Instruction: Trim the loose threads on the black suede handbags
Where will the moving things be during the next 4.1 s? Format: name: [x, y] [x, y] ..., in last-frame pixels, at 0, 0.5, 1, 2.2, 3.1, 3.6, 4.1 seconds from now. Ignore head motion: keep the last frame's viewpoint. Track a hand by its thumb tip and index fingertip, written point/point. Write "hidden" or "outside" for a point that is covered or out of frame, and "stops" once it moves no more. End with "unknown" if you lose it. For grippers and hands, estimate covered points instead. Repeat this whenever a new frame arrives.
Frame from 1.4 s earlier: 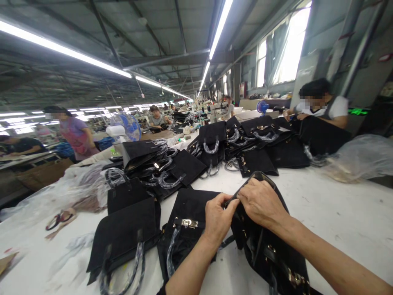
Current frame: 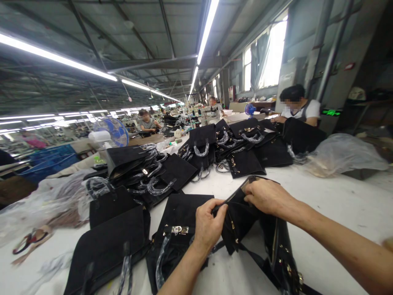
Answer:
black suede handbag: [258, 229] [260, 230] [257, 231] [259, 226] [257, 228] [258, 229] [253, 220]
left hand: [226, 205]/[228, 206] [225, 204]/[228, 205] [224, 203]/[227, 205] [224, 204]/[227, 206] [224, 204]/[227, 206] [225, 204]/[227, 206] [232, 198]/[230, 203]
right hand: [248, 197]/[252, 199] [263, 200]/[262, 205] [244, 196]/[245, 192] [251, 186]/[252, 192] [245, 186]/[245, 190] [244, 185]/[241, 185] [245, 184]/[243, 190]

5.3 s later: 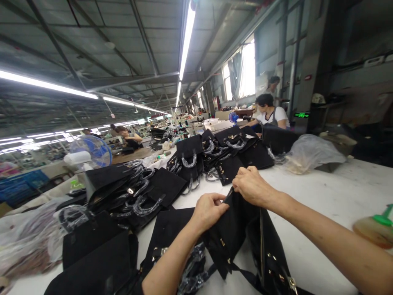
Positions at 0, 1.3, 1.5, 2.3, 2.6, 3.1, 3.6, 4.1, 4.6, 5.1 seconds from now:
black suede handbag: [247, 234] [244, 215] [240, 224] [245, 236] [245, 236] [243, 234] [246, 225] [260, 220] [255, 217] [254, 218]
left hand: [227, 207]/[229, 202] [233, 194]/[228, 194] [227, 196]/[224, 198] [230, 201]/[235, 195] [233, 197]/[235, 195] [229, 192]/[228, 194] [224, 190]/[226, 182] [244, 189]/[243, 183] [238, 182]/[235, 185] [238, 181]/[235, 184]
right hand: [236, 187]/[239, 192] [231, 186]/[233, 189] [235, 190]/[235, 191] [239, 188]/[241, 192] [241, 186]/[242, 190] [245, 186]/[248, 187] [267, 262]/[270, 227] [288, 222]/[281, 204] [289, 202]/[278, 190] [278, 194]/[274, 185]

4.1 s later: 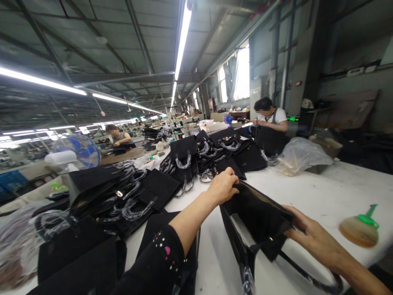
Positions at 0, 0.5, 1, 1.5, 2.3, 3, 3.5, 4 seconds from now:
black suede handbag: [253, 223] [248, 220] [247, 221] [248, 220] [247, 219] [247, 219] [245, 223] [245, 222]
left hand: [238, 191]/[237, 185] [232, 185]/[229, 187] [232, 183]/[229, 186] [233, 183]/[230, 186] [231, 183]/[229, 185] [231, 182]/[229, 185] [230, 184]/[227, 187] [222, 184]/[224, 186]
right hand: [281, 225]/[274, 206] [282, 204]/[271, 192] [271, 196]/[268, 187] [266, 189]/[268, 189] [243, 183]/[244, 185] [259, 185]/[261, 188] [234, 182]/[235, 184] [235, 182]/[236, 185]

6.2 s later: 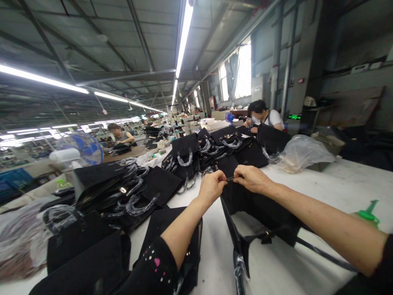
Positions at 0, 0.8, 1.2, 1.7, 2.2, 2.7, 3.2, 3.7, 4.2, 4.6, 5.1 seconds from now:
black suede handbag: [255, 215] [256, 215] [254, 214] [254, 215] [247, 213] [239, 213] [238, 216] [239, 216] [242, 215] stops
left hand: [225, 182]/[225, 183] [230, 183]/[228, 182] [230, 183]/[227, 184] [230, 183]/[229, 183] [225, 192]/[231, 185] [224, 187]/[227, 188] [221, 198]/[227, 189] [226, 191]/[229, 184] [228, 189]/[229, 181] [230, 184]/[229, 183] [229, 182]/[230, 184]
right hand: [236, 180]/[237, 181] [236, 180]/[233, 176] [235, 182]/[233, 181] [237, 179]/[236, 181] [249, 180]/[248, 181] [234, 183]/[234, 183] [238, 180]/[243, 184] [239, 182]/[242, 184] [248, 189]/[243, 185] stops

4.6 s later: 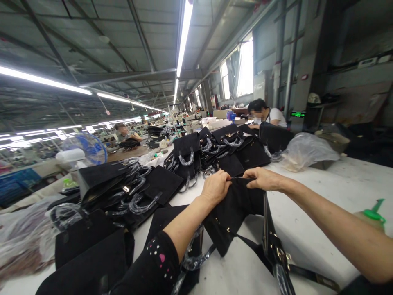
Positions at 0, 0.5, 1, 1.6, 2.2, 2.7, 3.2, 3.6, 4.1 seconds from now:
right hand: [250, 187]/[245, 185] [250, 185]/[245, 184] [250, 185]/[246, 185] [249, 184]/[245, 184] [250, 184]/[246, 184] [253, 187]/[248, 185] [254, 185]/[251, 186] [245, 184]/[245, 183] [237, 180]/[237, 180]

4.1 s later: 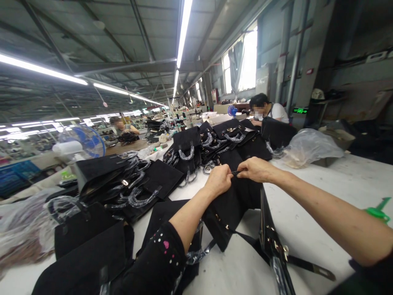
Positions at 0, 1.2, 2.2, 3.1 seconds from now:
black suede handbag: [242, 208] [239, 209] [247, 210] [252, 211]
left hand: [231, 175]/[231, 177] [226, 184]/[225, 182] [239, 179]/[241, 179] [232, 209]/[240, 192]
right hand: [239, 176]/[239, 176] [234, 175]/[230, 176] [245, 177]/[243, 178] [246, 180]/[240, 176]

